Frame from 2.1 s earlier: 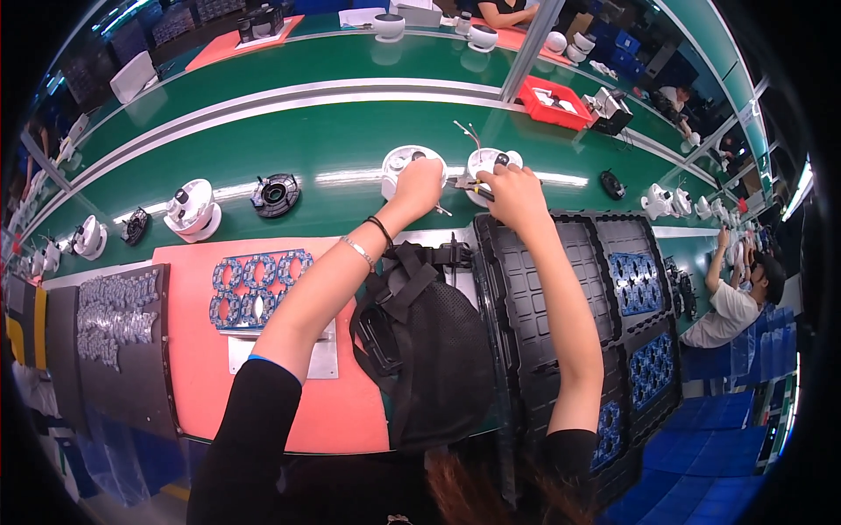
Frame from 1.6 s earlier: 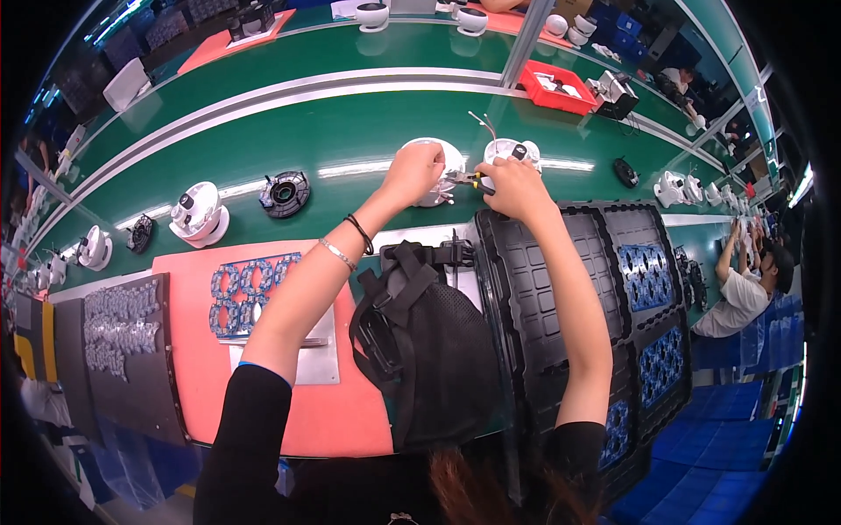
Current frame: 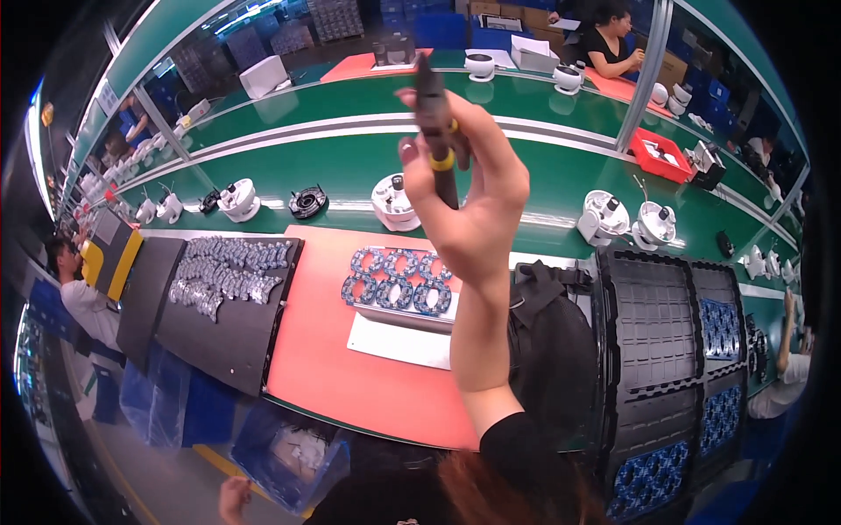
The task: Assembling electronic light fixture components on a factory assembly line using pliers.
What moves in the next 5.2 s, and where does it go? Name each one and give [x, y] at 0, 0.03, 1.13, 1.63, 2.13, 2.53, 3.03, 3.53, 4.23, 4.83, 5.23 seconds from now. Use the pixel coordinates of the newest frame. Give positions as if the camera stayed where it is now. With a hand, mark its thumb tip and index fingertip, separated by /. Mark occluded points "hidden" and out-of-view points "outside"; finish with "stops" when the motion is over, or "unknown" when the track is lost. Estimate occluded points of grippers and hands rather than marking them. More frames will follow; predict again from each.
black and yellow cutting pliers: [438, 142] [449, 147] [452, 199] [421, 203] [421, 207] [425, 203] [488, 192] [610, 161] [593, 215] [592, 222] [594, 194]
left hand: [244, 479]/[244, 478] [252, 481]/[251, 479] [365, 238]/[357, 225] [362, 223]/[348, 213] [381, 234]/[371, 218] [373, 232]/[362, 216] [364, 242]/[354, 228] [531, 206]/[537, 196] [558, 203]/[555, 196] [571, 204]/[569, 201] [606, 207]/[606, 201]
right hand: [409, 157]/[412, 100] [410, 159]/[418, 105] [426, 213]/[429, 179] [403, 217]/[402, 182] [408, 216]/[405, 183] [413, 212]/[409, 180] [467, 196]/[477, 165] [609, 174]/[618, 158] [603, 230]/[600, 211] [602, 237]/[597, 220] [620, 216]/[619, 210]

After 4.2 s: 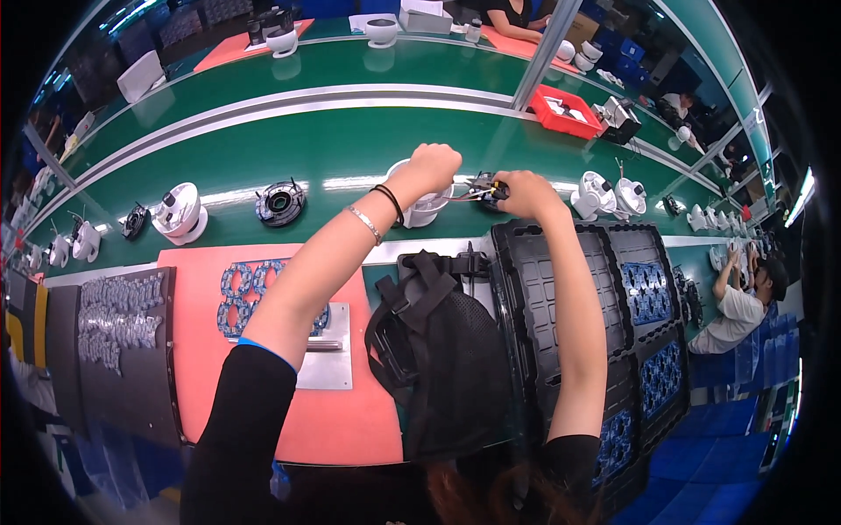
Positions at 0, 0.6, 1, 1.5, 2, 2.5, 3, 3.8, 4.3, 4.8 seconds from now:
black and yellow cutting pliers: [489, 188] [489, 195] [486, 168] [475, 96] [357, 173] [401, 204] [419, 199] [455, 208] [450, 206] [444, 206]
blue panel of six ring circuit boards: [265, 297] [265, 297] [265, 297] [265, 297] [265, 297] [271, 300] [269, 287] [244, 340] [246, 334] [249, 329]
left hand: [446, 178]/[442, 171] [461, 178]/[459, 175] [503, 181]/[502, 174] [266, 484]/[262, 487] [216, 413]/[218, 395] [233, 338]/[252, 307] [239, 305]/[264, 292] [198, 340]/[215, 329] [207, 331]/[220, 318] [211, 325]/[226, 312]
right hand: [502, 204]/[497, 182] [502, 211]/[495, 192] [521, 186]/[520, 179] [479, 118]/[468, 76] [330, 201]/[332, 142] [372, 210]/[395, 176] [391, 199]/[406, 164] [416, 203]/[439, 173] [415, 203]/[432, 171] [405, 203]/[429, 171]

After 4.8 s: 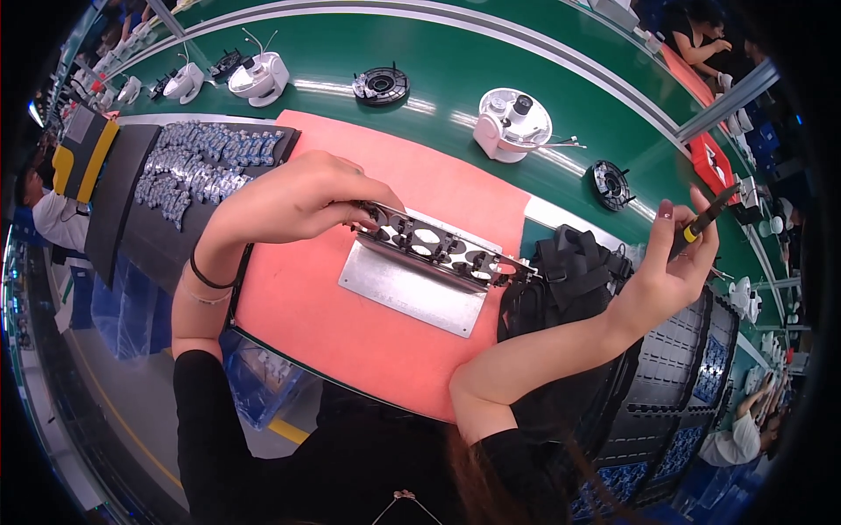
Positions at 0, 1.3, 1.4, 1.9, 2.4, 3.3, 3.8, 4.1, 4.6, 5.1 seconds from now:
black and yellow cutting pliers: [695, 228] [693, 225] [693, 223] [695, 224] [694, 226] [692, 226] [689, 223] [745, 245] [798, 221] [724, 249]
blue panel of six ring circuit boards: [439, 245] [443, 215] [444, 213] [443, 210] [465, 181] [446, 221] stops
left hand: [365, 216]/[396, 208] [489, 210]/[493, 181] [489, 202]/[495, 172] [495, 173]/[473, 167] [427, 169]/[435, 163] [363, 222]/[337, 248] [204, 373]/[209, 388] [241, 362]/[250, 377] [416, 449]/[455, 377] [684, 217]/[681, 203]
right hand: [666, 202]/[694, 189] [662, 202]/[692, 186] [662, 201]/[691, 186] [664, 202]/[691, 184] [665, 201]/[692, 186] [664, 206]/[692, 188] [669, 208]/[694, 191] [734, 229]/[756, 218] [792, 234]/[803, 225] [725, 261]/[732, 246]

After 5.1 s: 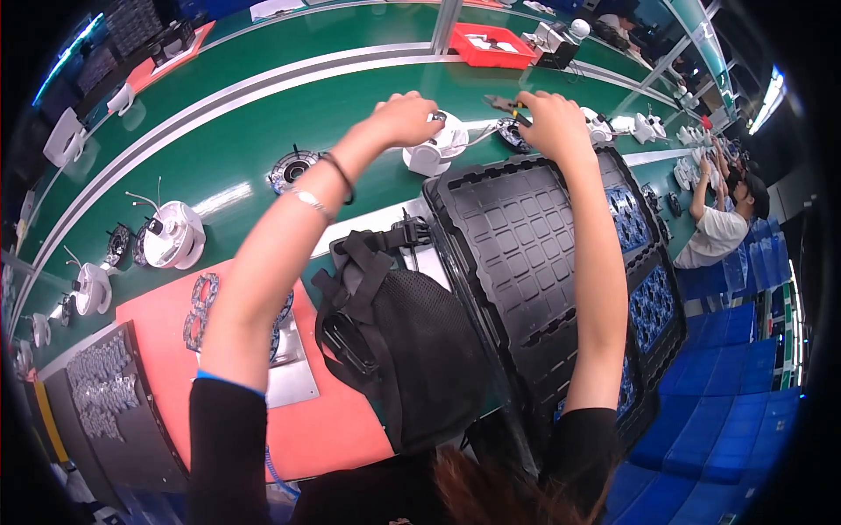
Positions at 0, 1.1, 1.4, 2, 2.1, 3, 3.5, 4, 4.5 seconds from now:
black and yellow cutting pliers: [514, 112] [508, 137] [512, 138] [419, 104] [347, 120] [264, 150] [267, 129] [118, 249] [132, 297]
left hand: [440, 126]/[435, 114] [488, 127]/[483, 121] [499, 122]/[496, 115] [230, 131]/[237, 125] [189, 175]/[191, 176] [227, 169]/[221, 178] [211, 162]/[214, 173] [121, 287]/[129, 293] [131, 305]/[136, 311]
right hand: [524, 122]/[521, 100] [525, 146]/[525, 139] [530, 144]/[528, 137] [433, 116]/[430, 96] [365, 128]/[362, 108] [275, 140]/[264, 143] [286, 125]/[288, 125] [122, 278]/[130, 255] [145, 308]/[147, 286]

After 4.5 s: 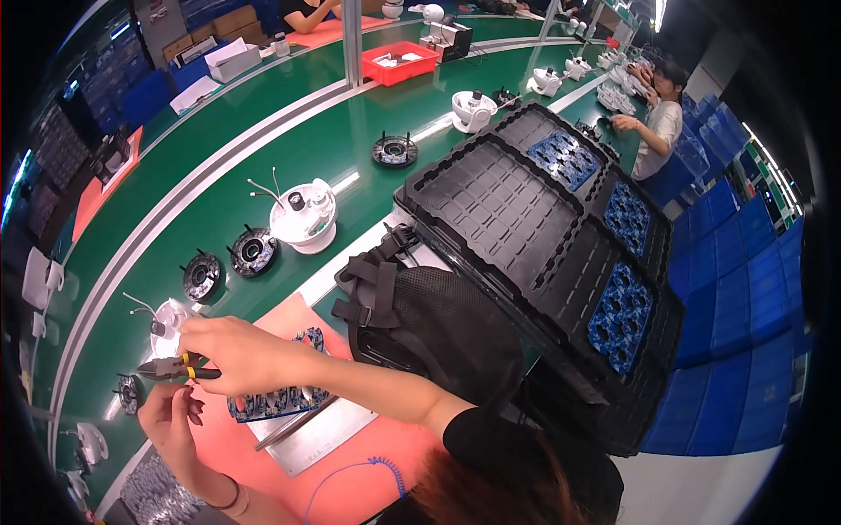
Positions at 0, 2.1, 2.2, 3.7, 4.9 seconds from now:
black and yellow cutting pliers: [181, 369] [216, 239] [213, 234] [201, 205] [230, 316]
left hand: [179, 384]/[186, 390] [171, 327]/[172, 316] [174, 321]/[178, 314] outside [225, 416]/[204, 398]
right hand: [197, 376]/[193, 354] [226, 254]/[218, 240] [225, 243]/[217, 230] [193, 222]/[172, 201] [217, 319]/[193, 301]

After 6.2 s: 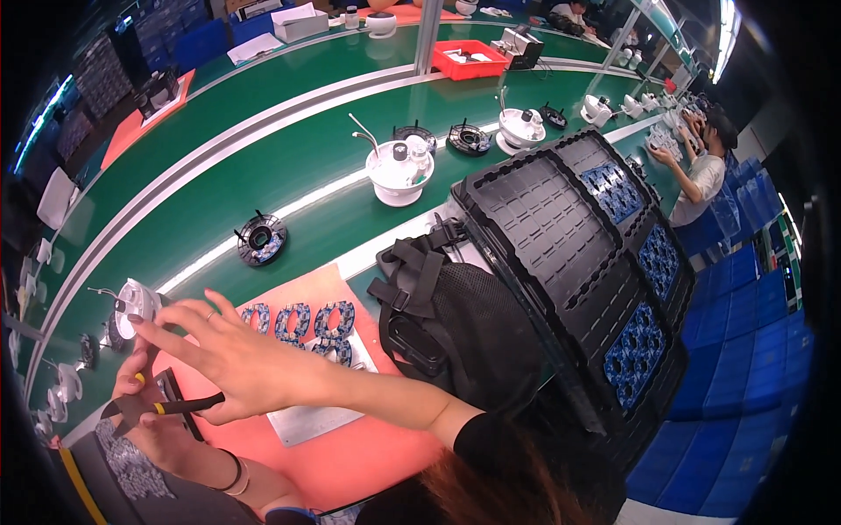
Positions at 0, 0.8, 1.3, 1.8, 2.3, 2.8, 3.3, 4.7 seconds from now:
black and yellow cutting pliers: [147, 402] [140, 407] [139, 406] [137, 407] [132, 410] [132, 412] [139, 421] [238, 172]
left hand: [145, 427]/[139, 377] [90, 407]/[115, 389] [103, 394]/[123, 384] [112, 391]/[125, 382] [106, 387]/[122, 384] [106, 389]/[121, 385] [112, 404]/[124, 395] [212, 225]/[208, 222]
right hand: [206, 403]/[142, 318] [196, 403]/[150, 357] [188, 403]/[154, 362] [186, 408]/[158, 366] [185, 405]/[159, 368] [185, 411]/[156, 368] [190, 429]/[155, 382] [271, 170]/[254, 146]

